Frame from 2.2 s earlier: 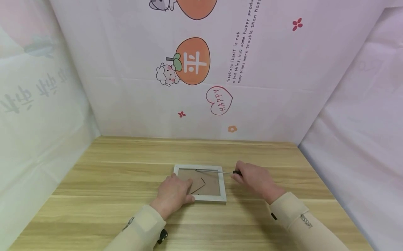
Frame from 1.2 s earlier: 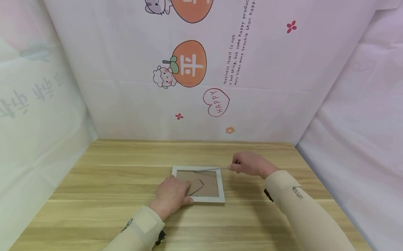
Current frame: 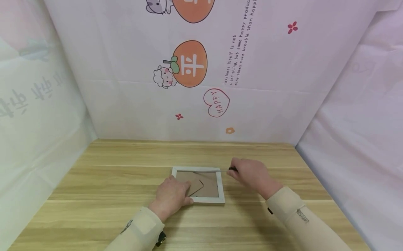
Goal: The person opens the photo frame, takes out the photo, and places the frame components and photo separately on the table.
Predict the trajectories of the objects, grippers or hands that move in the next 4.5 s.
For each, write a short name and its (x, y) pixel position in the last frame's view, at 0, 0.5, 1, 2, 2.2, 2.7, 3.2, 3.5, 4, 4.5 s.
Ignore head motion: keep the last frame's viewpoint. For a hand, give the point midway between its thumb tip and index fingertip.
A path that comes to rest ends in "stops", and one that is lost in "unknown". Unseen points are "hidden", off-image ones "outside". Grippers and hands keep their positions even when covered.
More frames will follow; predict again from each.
black and yellow screwdriver: (224, 170) (221, 163) (219, 158) (213, 162) (212, 160) (210, 157) (211, 155) (213, 161) (223, 166) (238, 162)
right hand: (236, 174) (233, 165) (230, 158) (231, 163) (231, 162) (231, 158) (230, 156) (232, 161) (242, 166) (248, 164)

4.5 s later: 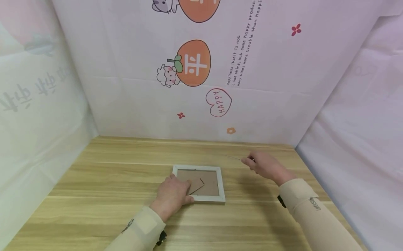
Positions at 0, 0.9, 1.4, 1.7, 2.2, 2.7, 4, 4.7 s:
black and yellow screwdriver: (246, 160) (261, 161) (259, 168) (260, 169) (271, 169) stops
wooden photo frame: (198, 183) (198, 183) (198, 183) (198, 183) (198, 183) (202, 179) (204, 177) (205, 177)
left hand: (196, 192) (196, 192) (196, 192) (196, 192) (197, 191) (200, 186) (204, 184) (203, 192)
right hand: (249, 164) (270, 171) (269, 177) (269, 178) (258, 171) (236, 181) (232, 180) (234, 177)

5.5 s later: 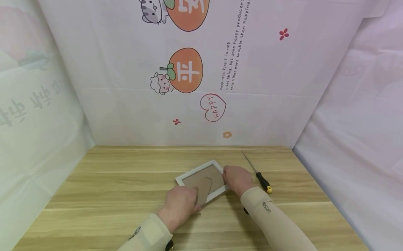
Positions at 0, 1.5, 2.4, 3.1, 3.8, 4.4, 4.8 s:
left hand: (200, 204) (192, 191) (193, 195) (193, 200) (198, 203) stops
right hand: (229, 177) (230, 189) (230, 185) (228, 181) (226, 181) stops

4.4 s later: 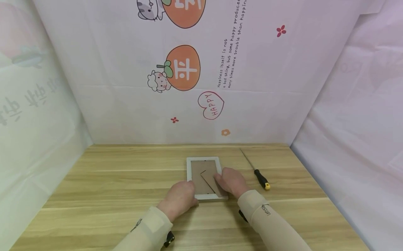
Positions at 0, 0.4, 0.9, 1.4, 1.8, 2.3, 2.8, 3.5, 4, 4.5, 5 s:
wooden photo frame: (205, 178) (206, 178) (205, 177) (204, 175) (203, 173) (201, 172) (199, 169) (194, 167) (190, 165) (189, 165) (184, 165)
left hand: (199, 199) (199, 199) (198, 200) (197, 199) (198, 197) (215, 187) (216, 185) (213, 184) (204, 178) (202, 175) (192, 171)
right hand: (223, 180) (222, 181) (222, 178) (221, 175) (220, 172) (219, 171) (215, 166) (207, 165) (200, 162) (201, 161) (201, 173)

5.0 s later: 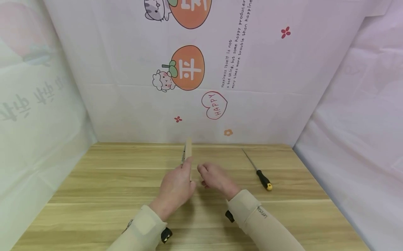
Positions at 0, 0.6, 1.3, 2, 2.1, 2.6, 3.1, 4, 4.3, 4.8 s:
wooden photo frame: (187, 164) (183, 167) (191, 171) (201, 173) (202, 174) stops
plant photo with backing board: hidden hidden (192, 172) (201, 173) (202, 174) (203, 176) stops
left hand: (195, 169) (189, 168) (189, 168) (194, 173) (194, 175) (197, 179) (197, 183) (195, 187) stops
right hand: (204, 172) (196, 179) (202, 183) (215, 183) (216, 183) stops

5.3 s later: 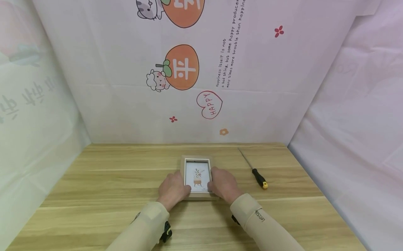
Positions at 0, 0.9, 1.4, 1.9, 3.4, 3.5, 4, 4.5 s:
wooden photo frame: (198, 176) (196, 172) (192, 171) (185, 172) (139, 169) (139, 169) (141, 166) (142, 165)
left hand: (188, 187) (186, 182) (181, 181) (172, 181) (125, 181) (126, 180) (128, 177) (130, 175)
right hand: (215, 183) (213, 178) (211, 176) (205, 170) (210, 178) stops

